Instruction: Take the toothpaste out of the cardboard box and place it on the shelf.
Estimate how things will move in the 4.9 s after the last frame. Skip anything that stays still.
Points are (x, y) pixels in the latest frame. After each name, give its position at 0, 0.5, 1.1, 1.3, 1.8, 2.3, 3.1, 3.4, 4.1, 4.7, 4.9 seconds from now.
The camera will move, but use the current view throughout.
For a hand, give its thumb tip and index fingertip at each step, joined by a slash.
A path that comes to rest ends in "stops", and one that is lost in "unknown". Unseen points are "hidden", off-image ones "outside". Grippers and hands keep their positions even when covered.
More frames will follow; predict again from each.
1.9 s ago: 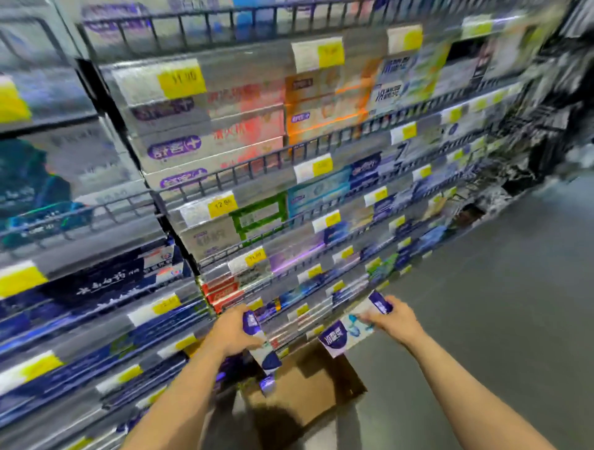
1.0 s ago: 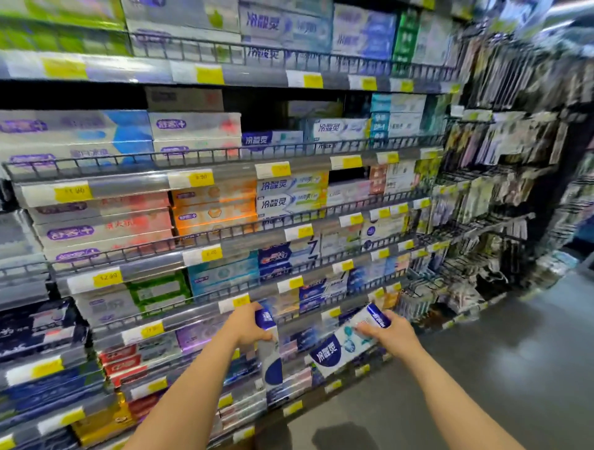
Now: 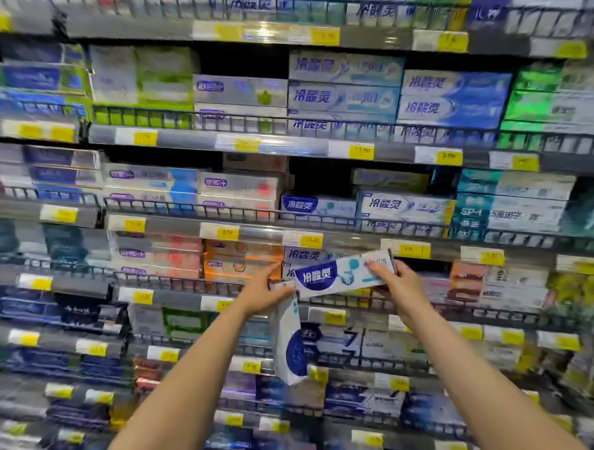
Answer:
white and blue toothpaste box: (342, 274) (316, 193) (319, 189) (316, 192) (317, 197) (320, 201) (311, 201) (310, 201) (312, 202) (316, 193) (313, 189)
white and blue toothpaste box: (289, 334) (262, 276) (276, 260) (276, 263) (275, 263) (278, 265) (255, 254) (256, 257) (253, 254) (257, 246) (260, 247)
left hand: (296, 287)/(282, 261) (281, 234)/(272, 192) (295, 223)/(285, 173) (294, 225)/(285, 177) (294, 224)/(286, 181) (298, 225)/(293, 182) (271, 213)/(252, 163) (275, 214)/(259, 166) (274, 210)/(261, 163) (282, 206)/(281, 168) (278, 204)/(270, 163)
right hand: (365, 262)/(370, 263) (343, 187)/(348, 187) (330, 185)/(351, 166) (334, 193)/(347, 161) (334, 188)/(348, 175) (334, 204)/(343, 185) (307, 207)/(312, 183) (308, 205)/(312, 185) (310, 206)/(311, 187) (311, 194)/(309, 174) (308, 191)/(307, 171)

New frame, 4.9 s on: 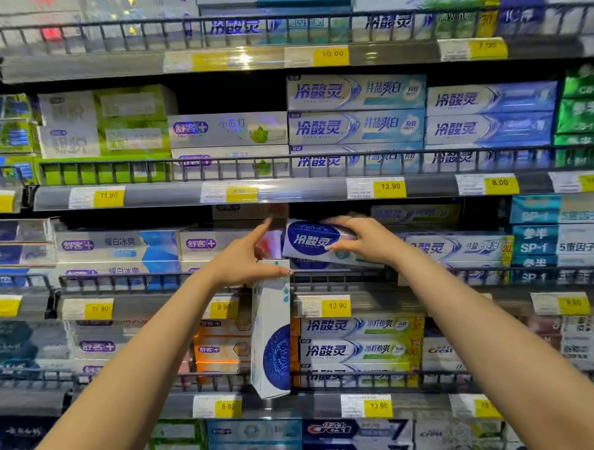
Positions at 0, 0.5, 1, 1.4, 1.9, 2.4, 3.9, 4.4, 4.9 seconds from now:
white and blue toothpaste box: (334, 242) (338, 252) (331, 266) (338, 268) stops
white and blue toothpaste box: (272, 329) (269, 336) (273, 334) (315, 308) (349, 283) (354, 287) (341, 238) (337, 240) (339, 235)
left hand: (291, 268)/(274, 213) (290, 274)/(272, 220) (290, 274)/(271, 219) (298, 246)/(294, 240) (306, 262)/(301, 272) (305, 296)/(302, 256) (264, 249)/(263, 236) (267, 253)/(265, 239) (319, 274)/(306, 257)
right hand: (326, 244)/(321, 218) (334, 252)/(323, 228) (324, 250)/(317, 240) (312, 324)/(318, 280) (370, 270)/(367, 264) (381, 310)/(380, 297) (333, 255)/(312, 209) (332, 269)/(321, 245) (347, 265)/(349, 253)

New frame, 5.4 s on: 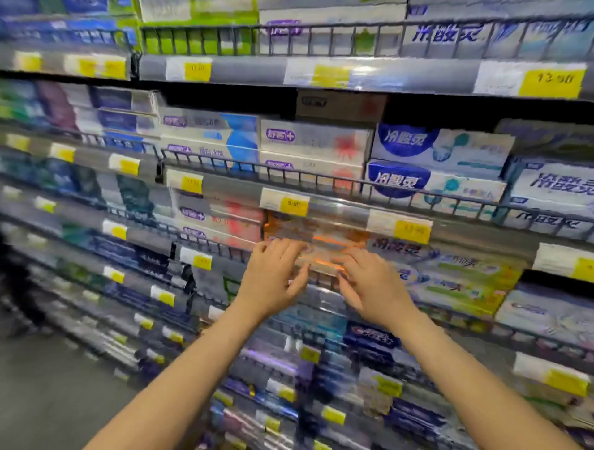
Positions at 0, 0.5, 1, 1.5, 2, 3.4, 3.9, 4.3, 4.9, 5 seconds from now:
white and blue toothpaste box: hidden outside outside outside outside hidden outside outside (195, 425) (189, 420)
left hand: (305, 265)/(304, 248) (77, 374)/(86, 350) outside/(1, 349) (100, 345)/(109, 339) (143, 379)/(151, 377) outside outside outside/(199, 449) (164, 402)/(199, 387) (157, 402)/(190, 392)
right hand: (336, 275)/(331, 258) (159, 387)/(163, 371) (67, 387)/(68, 382) (150, 375)/(146, 375) (162, 438)/(161, 439) outside outside/(208, 449) outside (172, 417)/(189, 418) (163, 413)/(179, 414)

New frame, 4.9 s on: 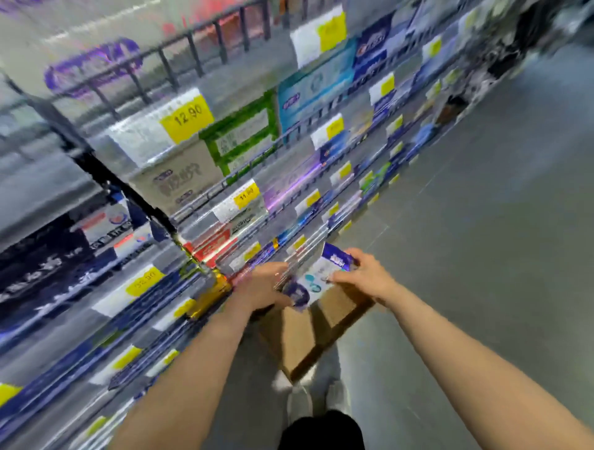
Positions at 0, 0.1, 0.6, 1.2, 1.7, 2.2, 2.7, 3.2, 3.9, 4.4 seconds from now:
white and blue toothpaste box: (317, 276) (324, 275) (413, 237) outside outside outside outside outside outside outside
left hand: (293, 301)/(285, 264) (305, 299)/(301, 266) (415, 250)/(401, 227) outside outside outside outside outside outside outside
right hand: (331, 280)/(336, 264) (343, 278)/(348, 262) (441, 239)/(445, 218) outside outside outside outside outside outside outside

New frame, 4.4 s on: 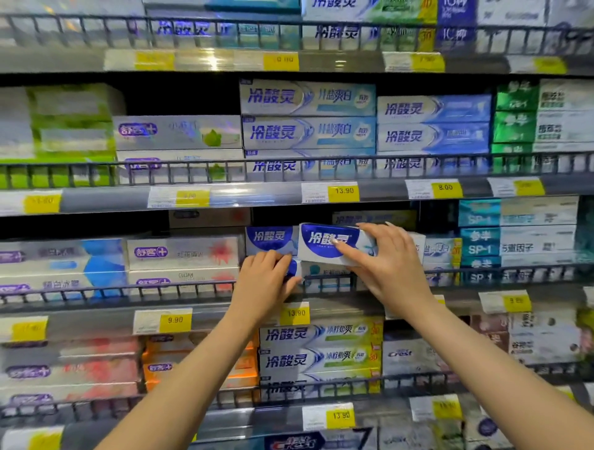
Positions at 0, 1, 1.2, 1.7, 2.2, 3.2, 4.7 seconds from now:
white and blue toothpaste box: (360, 247) (298, 244) (298, 244) (300, 244) (304, 242) stops
left hand: (298, 276)/(283, 265) (278, 255)/(265, 212) (280, 259)/(263, 219) (278, 268)/(262, 218) (294, 278)/(278, 225) (412, 263)/(391, 231) (479, 253)/(446, 235)
right hand: (352, 258)/(340, 232) (323, 248)/(327, 223) (321, 248)/(329, 216) (322, 252)/(338, 223) (350, 266)/(362, 230) (456, 261)/(455, 234) (555, 251)/(554, 241)

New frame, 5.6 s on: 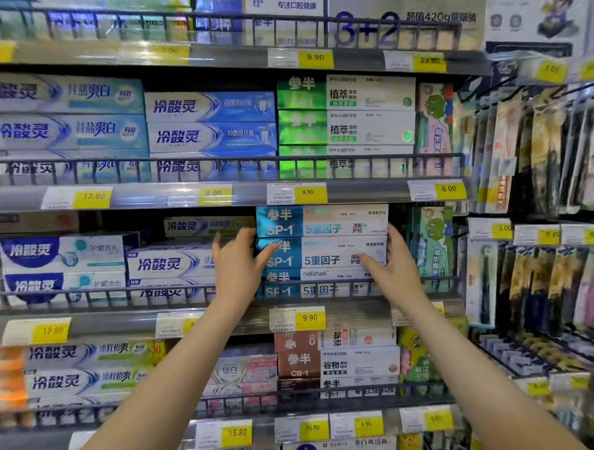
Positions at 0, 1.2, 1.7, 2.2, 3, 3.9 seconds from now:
left hand: (276, 240)/(256, 237) (163, 269)/(167, 242) (92, 268)/(82, 242) (101, 277)/(88, 236) outside outside
right hand: (358, 253)/(370, 220) (197, 283)/(202, 249) (128, 270)/(156, 242) (133, 280)/(161, 247) outside/(1, 248) outside

